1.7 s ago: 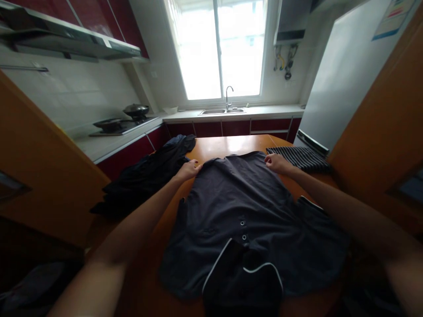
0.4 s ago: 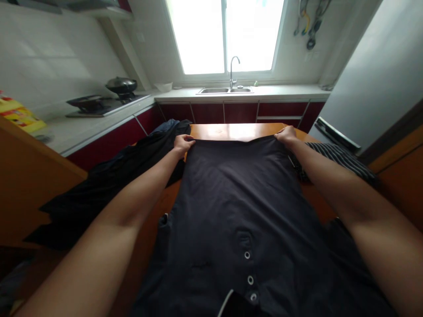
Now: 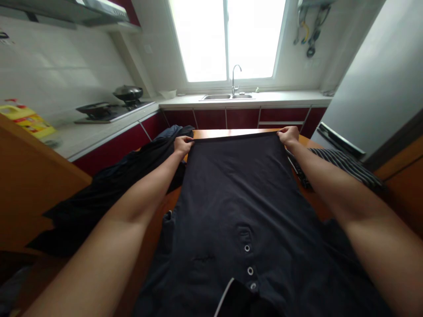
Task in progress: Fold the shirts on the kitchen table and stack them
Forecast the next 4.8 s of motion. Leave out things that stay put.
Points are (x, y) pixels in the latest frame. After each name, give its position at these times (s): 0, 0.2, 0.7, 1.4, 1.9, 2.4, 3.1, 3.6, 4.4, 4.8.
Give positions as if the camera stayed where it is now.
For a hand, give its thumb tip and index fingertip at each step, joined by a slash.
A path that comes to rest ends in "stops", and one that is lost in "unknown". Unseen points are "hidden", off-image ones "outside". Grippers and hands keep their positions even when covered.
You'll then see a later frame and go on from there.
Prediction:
dark gray polo shirt: (243, 214) (243, 214) (241, 213) (242, 210) (247, 213) (248, 213) (247, 222) (247, 221) (244, 229) (244, 234)
left hand: (196, 144)/(193, 141) (201, 147)/(199, 139) (218, 155)/(217, 149) (211, 163)/(210, 154) (174, 224)/(177, 210) (160, 223)/(154, 221) (156, 232)/(164, 227) (134, 268)/(157, 208) outside outside
right hand: (277, 134)/(278, 134) (273, 139)/(275, 136) (249, 154)/(253, 149) (260, 165)/(261, 157) (237, 241)/(233, 220) (238, 240)/(235, 219) (240, 239)/(236, 220) (240, 239)/(236, 219) (261, 291)/(253, 286) (271, 290)/(276, 296)

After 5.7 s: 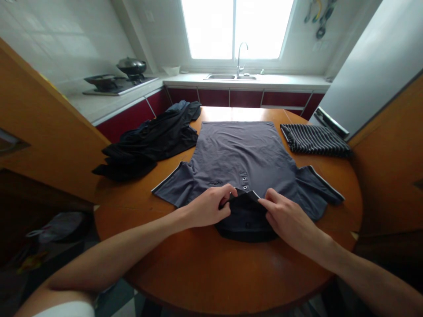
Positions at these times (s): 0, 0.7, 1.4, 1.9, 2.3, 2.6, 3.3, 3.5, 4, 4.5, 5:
dark gray polo shirt: (241, 166) (240, 168) (239, 174) (239, 177) (238, 181) (240, 184) (240, 183) (240, 183) (238, 185) (239, 184) (238, 181)
heap of black and navy clothes: (152, 139) (152, 139) (152, 139) (152, 139) (152, 139) (152, 139) (155, 128) (152, 129) (152, 137) stops
left hand: (227, 207)/(237, 200) (219, 235)/(227, 238) (221, 163)/(219, 153) (228, 145)/(225, 139) (235, 138)/(232, 133) (219, 130)/(216, 126) (188, 140)/(185, 139) (188, 134)/(186, 134) (222, 131)/(217, 127) (217, 129)/(212, 126) (233, 138)/(234, 130)
right hand: (270, 210)/(259, 211) (280, 234)/(272, 238) (266, 168)/(269, 157) (262, 145)/(268, 140) (246, 138)/(249, 133) (262, 133)/(266, 129) (261, 134)/(265, 131) (262, 134)/(265, 130) (246, 134)/(250, 128) (240, 138)/(243, 132) (249, 141)/(248, 134)

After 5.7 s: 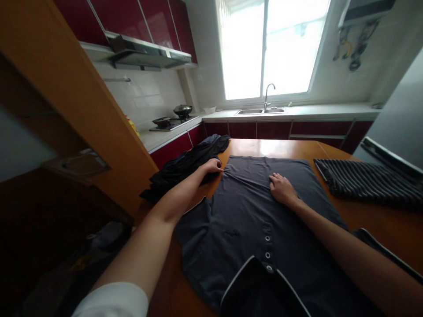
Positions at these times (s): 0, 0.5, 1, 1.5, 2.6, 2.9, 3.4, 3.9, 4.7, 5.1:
dark gray polo shirt: (266, 216) (268, 216) (263, 218) (260, 221) (258, 230) (257, 230) (259, 229) (259, 223) (261, 210) (261, 211)
left hand: (221, 172)/(222, 168) (220, 165)/(223, 161) (212, 236)/(210, 239) (248, 175)/(246, 167) (245, 159)/(243, 155) (260, 166)/(262, 160) (265, 177)/(267, 168) (254, 190)/(260, 179) unknown
right hand: (271, 183)/(270, 177) (269, 180)/(269, 175) (255, 219)/(248, 205) (273, 172)/(279, 166) (289, 162)/(293, 157) (272, 165)/(276, 159) (270, 172)/(270, 164) (284, 185)/(282, 174) (261, 212)/(264, 199) (263, 214)/(264, 199)

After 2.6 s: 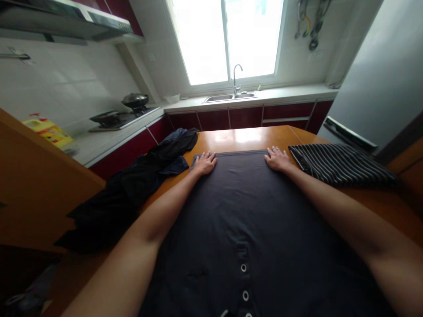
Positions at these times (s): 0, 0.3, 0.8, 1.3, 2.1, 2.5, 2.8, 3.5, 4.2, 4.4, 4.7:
dark gray polo shirt: (241, 233) (241, 235) (242, 235) (241, 230) (241, 217) (241, 218) (243, 218) (246, 219) (246, 222) (246, 223) (245, 233)
left hand: (217, 158)/(215, 153) (235, 165)/(236, 157) (241, 178)/(243, 166) (230, 200)/(236, 183) unknown
right hand: (264, 155)/(268, 149) (247, 160)/(251, 152) (247, 171)/(246, 160) (262, 185)/(259, 171) (240, 229)/(242, 207) (243, 229)/(242, 208) stops

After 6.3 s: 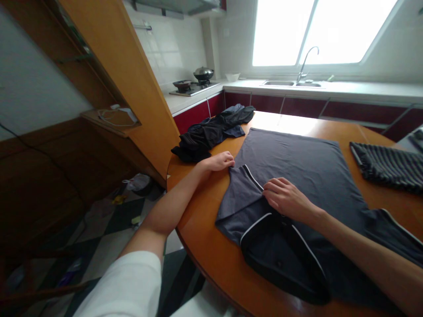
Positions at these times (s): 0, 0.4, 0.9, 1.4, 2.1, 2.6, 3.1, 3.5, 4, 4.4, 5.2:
dark gray polo shirt: (286, 184) (288, 183) (290, 183) (290, 183) (295, 182) (294, 186) (291, 184) stops
left hand: (235, 163)/(232, 168) (239, 156)/(232, 167) (238, 161)/(230, 167) (240, 167)/(241, 163) (221, 227)/(232, 203) (228, 189)/(235, 185) (242, 180)/(245, 168) (259, 175)/(258, 162) (254, 167)/(253, 154) (241, 152)/(239, 146) (244, 170)/(240, 165)

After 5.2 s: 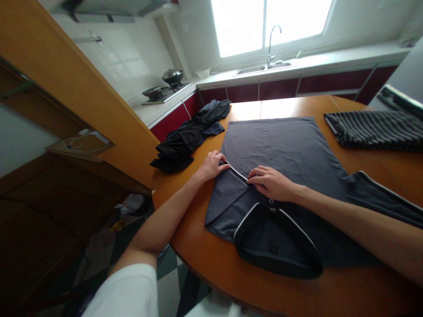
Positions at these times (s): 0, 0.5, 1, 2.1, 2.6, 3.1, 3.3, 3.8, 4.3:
left hand: (230, 166)/(225, 163) (227, 166)/(228, 160) (225, 163)/(227, 160) (241, 171)/(241, 160) (241, 171)/(241, 160) (237, 169)/(238, 158) stops
right hand: (255, 185)/(246, 186) (255, 185)/(246, 186) (255, 185)/(246, 185) (256, 185)/(246, 186) (256, 182)/(246, 185) (315, 147)/(305, 143) (378, 162)/(370, 157) (383, 204)/(393, 206) (389, 208)/(399, 211)

